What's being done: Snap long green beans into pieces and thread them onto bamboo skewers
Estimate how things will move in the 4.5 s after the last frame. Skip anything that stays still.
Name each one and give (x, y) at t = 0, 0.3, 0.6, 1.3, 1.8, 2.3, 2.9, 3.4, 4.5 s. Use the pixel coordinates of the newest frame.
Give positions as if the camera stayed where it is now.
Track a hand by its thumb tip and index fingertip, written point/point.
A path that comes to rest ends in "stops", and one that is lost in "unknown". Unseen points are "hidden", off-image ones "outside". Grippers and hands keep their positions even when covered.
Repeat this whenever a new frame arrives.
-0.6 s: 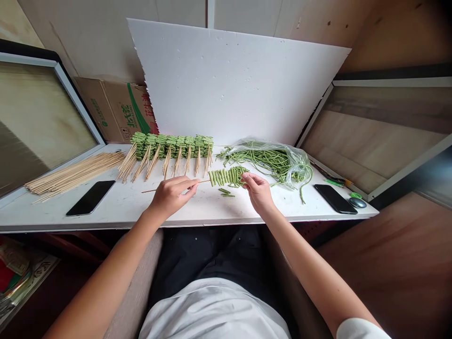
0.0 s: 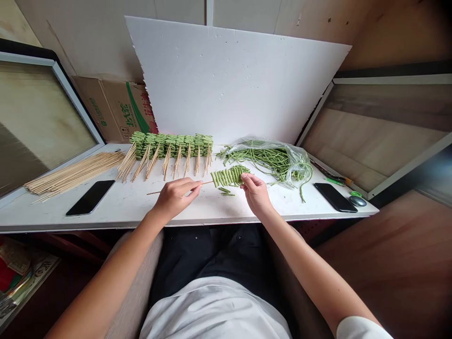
bamboo skewer full of green bean pieces: (213, 182) (212, 178) (210, 176) (205, 173) (203, 172) (201, 170) (210, 177) stops
short green bean piece: hidden hidden hidden hidden hidden (232, 183) (245, 175) stops
left hand: (198, 187)/(203, 185) (196, 185)/(202, 183) (195, 183)/(199, 182) (191, 181)/(196, 178) (190, 179)/(194, 176) (188, 178)/(191, 177) (193, 183)/(198, 180) stops
right hand: (242, 175)/(241, 177) (249, 171)/(242, 173) (243, 175)/(238, 177) (230, 194)/(227, 191) (227, 193)/(224, 194) (231, 185)/(229, 184) (250, 171)/(251, 175) (247, 173)/(249, 178) (245, 171)/(244, 173)

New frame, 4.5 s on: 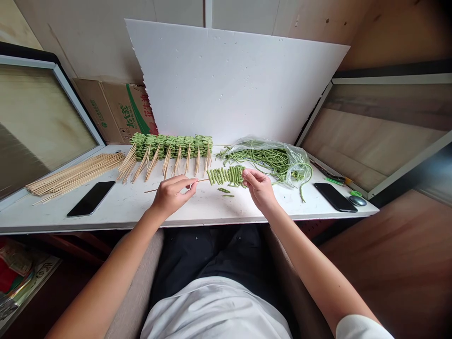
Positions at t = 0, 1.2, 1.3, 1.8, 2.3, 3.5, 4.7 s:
bamboo skewer full of green bean pieces: (210, 178) (210, 180) (210, 180) (211, 181) (213, 181) (219, 174) (136, 139)
left hand: (193, 184)/(198, 182) (195, 186)/(200, 184) (195, 186)/(201, 184) (196, 187)/(201, 185) (197, 187)/(202, 186) (193, 181)/(196, 180) (143, 157)/(137, 156)

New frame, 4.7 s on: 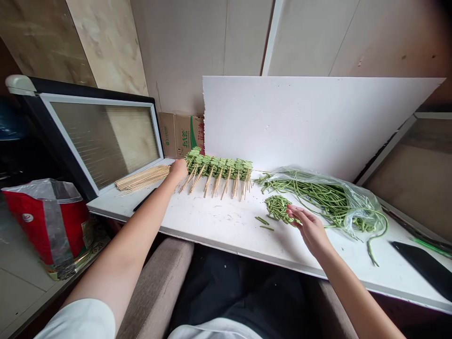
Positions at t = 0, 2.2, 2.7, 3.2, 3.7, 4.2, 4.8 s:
thin bamboo skewer: hidden hidden hidden hidden (146, 175) (149, 171) (216, 199)
right hand: (292, 207)/(287, 206) (283, 211)/(280, 211) (290, 209)/(287, 209) (286, 209)/(285, 210) (283, 212)/(281, 211) (282, 213)/(279, 213) (268, 225)/(268, 228)

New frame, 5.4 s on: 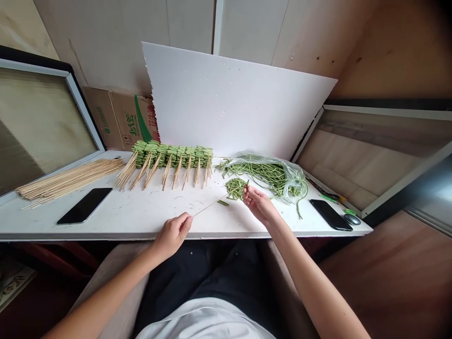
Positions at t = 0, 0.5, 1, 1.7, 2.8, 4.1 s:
short green bean piece: (246, 189) (237, 193) (236, 194) (240, 194) (239, 197) (244, 192)
left hand: (191, 219)/(184, 229) (193, 221)/(183, 231) (193, 221)/(183, 232) (193, 222)/(183, 232) (193, 223)/(184, 233) (193, 222)/(194, 230)

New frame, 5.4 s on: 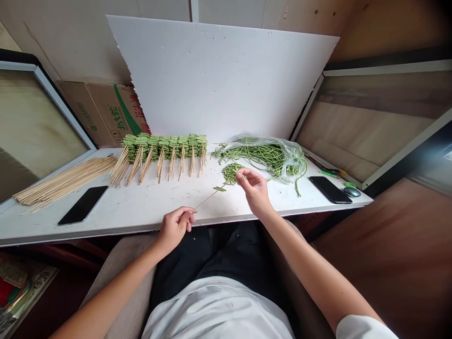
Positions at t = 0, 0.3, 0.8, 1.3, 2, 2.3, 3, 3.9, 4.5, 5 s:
short green bean piece: (239, 175) (238, 175) (234, 180) (231, 180) (230, 179) (227, 182) (228, 182) (231, 184) (220, 187) (221, 187)
left hand: (192, 212)/(195, 214) (190, 213)/(192, 212) (192, 213)/(197, 221) (196, 215)/(197, 216) (194, 214)/(198, 217) (193, 214)/(199, 220) (196, 215)/(201, 217) (198, 217)/(201, 215) (198, 215)/(204, 221) (200, 217)/(202, 219)
right hand: (237, 174)/(237, 176) (237, 174)/(237, 176) (232, 179)/(233, 181) (231, 180)/(233, 179) (229, 182)/(229, 180) (227, 183)/(227, 181) (226, 183)/(227, 181) (225, 183)/(226, 183) (220, 188)/(220, 188) (219, 188)/(221, 187)

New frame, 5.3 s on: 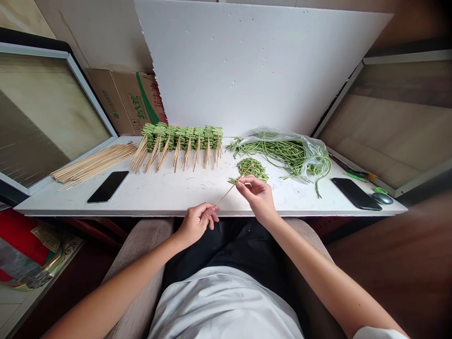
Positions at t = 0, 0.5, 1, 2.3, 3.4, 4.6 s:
thin bamboo skewer: (227, 192) (228, 193) (230, 192) (225, 191) (223, 191) (219, 184)
short green bean piece: (239, 182) (242, 179) (240, 181) (231, 183) (230, 185) (223, 181)
left hand: (214, 207)/(218, 212) (218, 210)/(217, 211) (218, 210)/(222, 214) (218, 211)/(222, 211) (212, 205)/(214, 202) (205, 201)/(207, 198)

